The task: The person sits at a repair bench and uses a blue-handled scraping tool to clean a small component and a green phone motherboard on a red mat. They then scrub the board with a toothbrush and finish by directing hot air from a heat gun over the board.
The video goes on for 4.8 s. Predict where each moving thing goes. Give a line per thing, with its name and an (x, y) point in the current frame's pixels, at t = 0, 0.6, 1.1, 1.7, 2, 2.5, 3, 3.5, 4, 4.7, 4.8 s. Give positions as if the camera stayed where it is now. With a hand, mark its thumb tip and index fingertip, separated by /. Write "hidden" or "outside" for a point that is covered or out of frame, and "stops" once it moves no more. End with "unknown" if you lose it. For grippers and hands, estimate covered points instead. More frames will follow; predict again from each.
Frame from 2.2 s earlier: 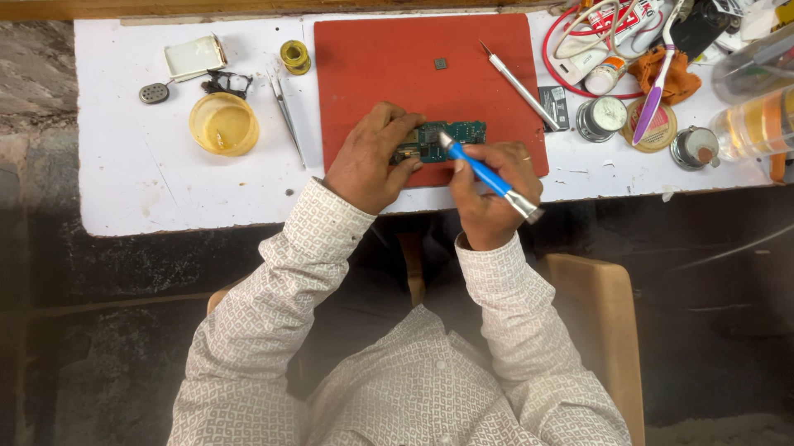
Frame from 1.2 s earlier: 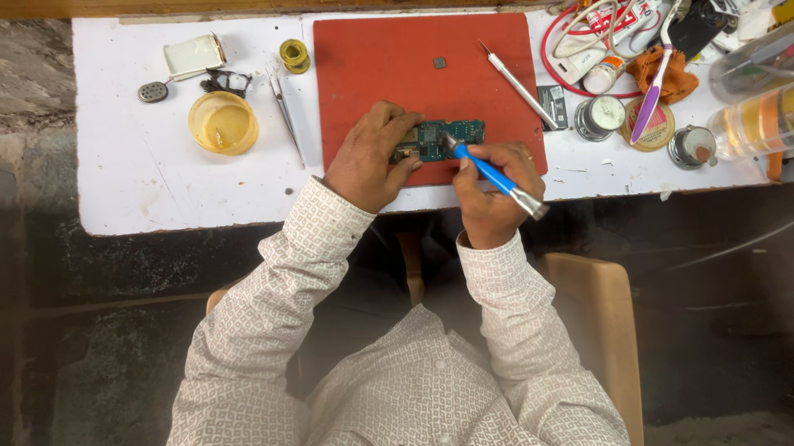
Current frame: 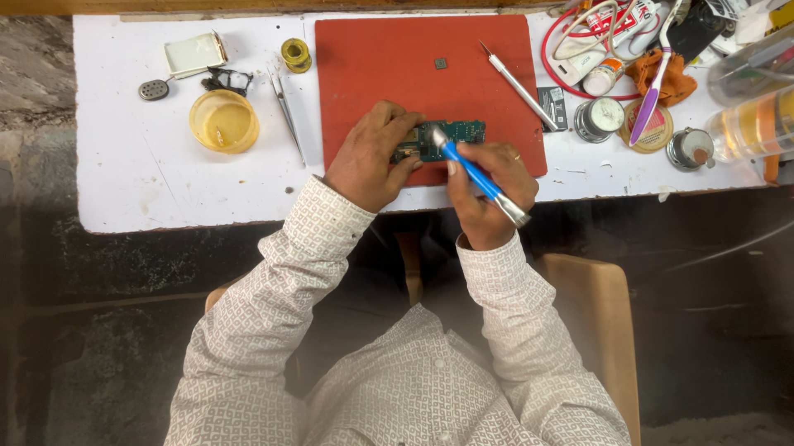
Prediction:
blue-handled double-ended cleaning brush: (479, 176) (466, 179) (468, 189) (468, 183) (467, 181) (474, 187) (478, 190) (476, 188) (467, 181) (478, 181) (469, 185)

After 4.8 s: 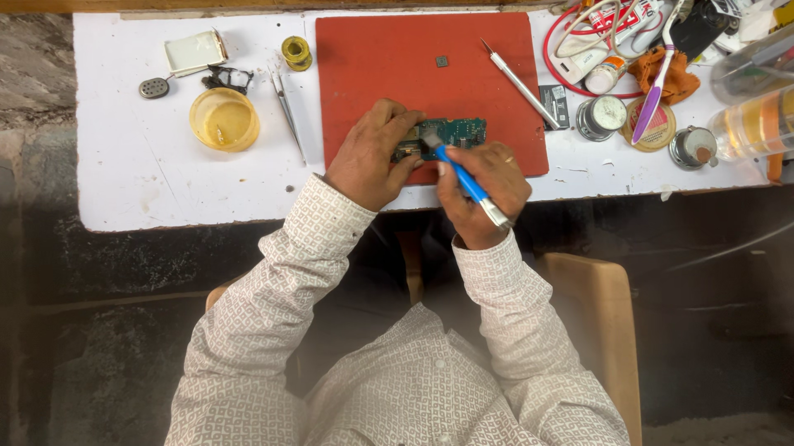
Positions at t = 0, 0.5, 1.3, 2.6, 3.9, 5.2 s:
blue-handled double-ended cleaning brush: (465, 178) (473, 174) (483, 175) (484, 182) (484, 166) (486, 172)
right hand: (448, 155)/(454, 149) (454, 153)/(461, 146) (459, 156)/(466, 148) (459, 160)/(465, 152) (463, 149)/(467, 141) (465, 153)/(466, 149)

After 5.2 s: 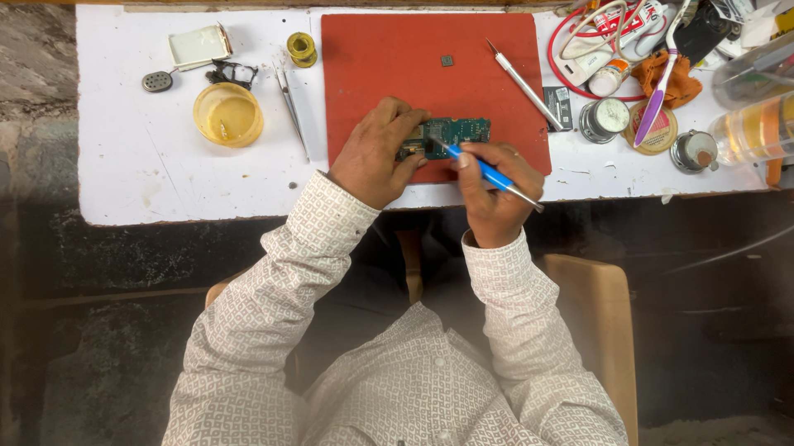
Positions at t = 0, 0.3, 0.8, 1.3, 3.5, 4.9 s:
blue-handled double-ended cleaning brush: (488, 171) (487, 173) (490, 174) (484, 169) (504, 153) (506, 155)
right hand: (466, 152)/(468, 147) (469, 150)/(471, 148) (467, 148)/(466, 147) (467, 149)/(468, 143) (476, 145)/(483, 137) (472, 146)/(480, 136)

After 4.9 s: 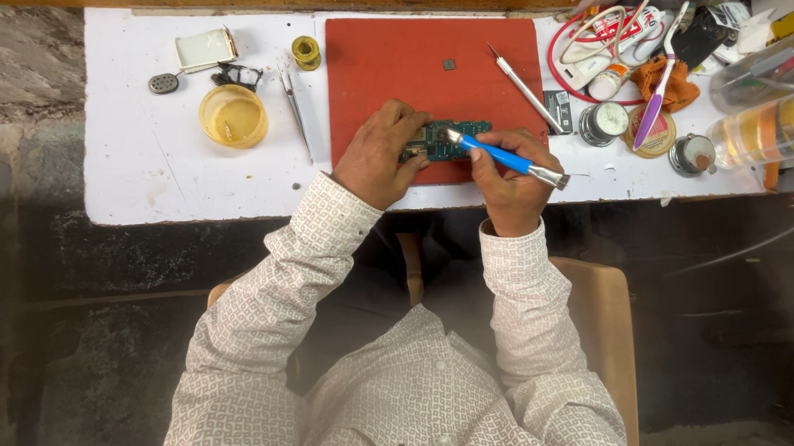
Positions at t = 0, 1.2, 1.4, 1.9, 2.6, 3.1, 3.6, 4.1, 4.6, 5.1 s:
blue-handled double-ended cleaning brush: (505, 157) (504, 164) (483, 177) (467, 178) (480, 186) (475, 181) (476, 181) (478, 183) (490, 174) (502, 168)
right hand: (472, 148)/(480, 139) (480, 150)/(487, 140) (460, 156)/(468, 149) (448, 161)/(456, 152) (457, 162)/(463, 155) (453, 158)/(465, 153) (452, 160)/(461, 150) (457, 164)/(464, 155) (466, 156)/(471, 146) (471, 153)/(483, 150)

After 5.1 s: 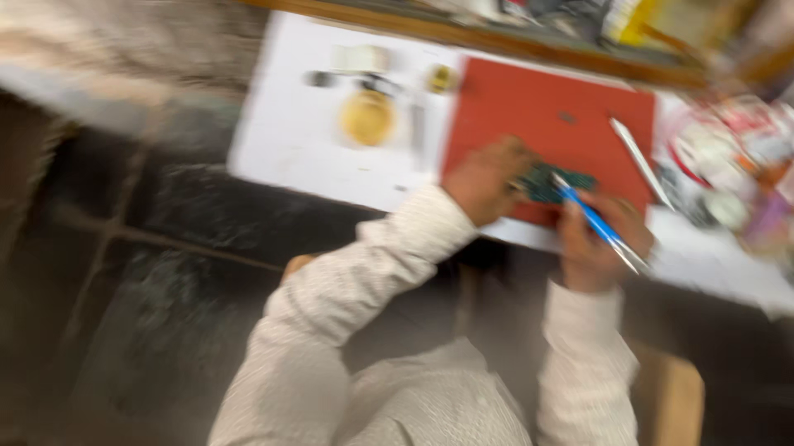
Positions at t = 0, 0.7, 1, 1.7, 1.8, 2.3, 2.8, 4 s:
blue-handled double-ended cleaning brush: (597, 222) (407, 340) (378, 359) outside outside outside (296, 445) outside
left hand: (520, 196)/(535, 159) (347, 308)/(359, 274) (324, 315)/(335, 281) (254, 370)/(254, 331) (251, 375)/(251, 334) (261, 372)/(263, 330) stops
right hand: (568, 199)/(580, 199) (392, 339)/(394, 326) (364, 352)/(366, 340) (278, 408)/(291, 406) (271, 413)/(282, 411) (281, 410)/(291, 407) (277, 409)/(287, 406) (285, 412)/(296, 407)

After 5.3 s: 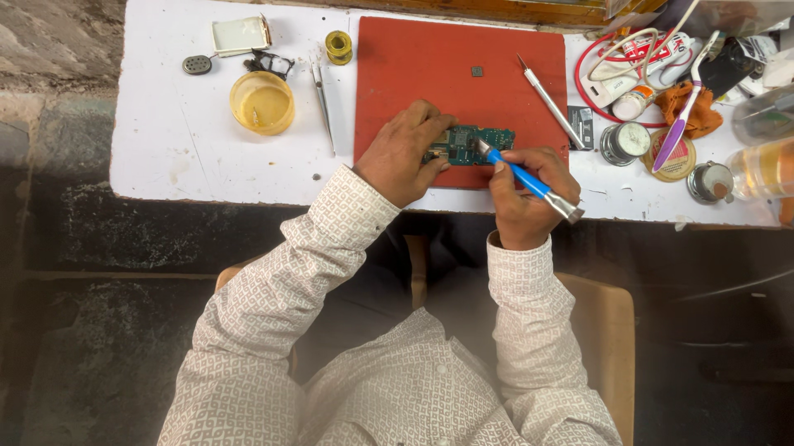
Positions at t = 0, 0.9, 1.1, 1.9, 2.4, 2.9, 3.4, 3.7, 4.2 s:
blue-handled double-ended cleaning brush: (527, 180) (524, 215) (518, 223) (532, 162) (525, 163) (533, 165) stops
right hand: (496, 159)/(504, 153) (518, 215)/(531, 174) (520, 220)/(531, 191) (506, 157)/(517, 148) (508, 156)/(516, 148) stops

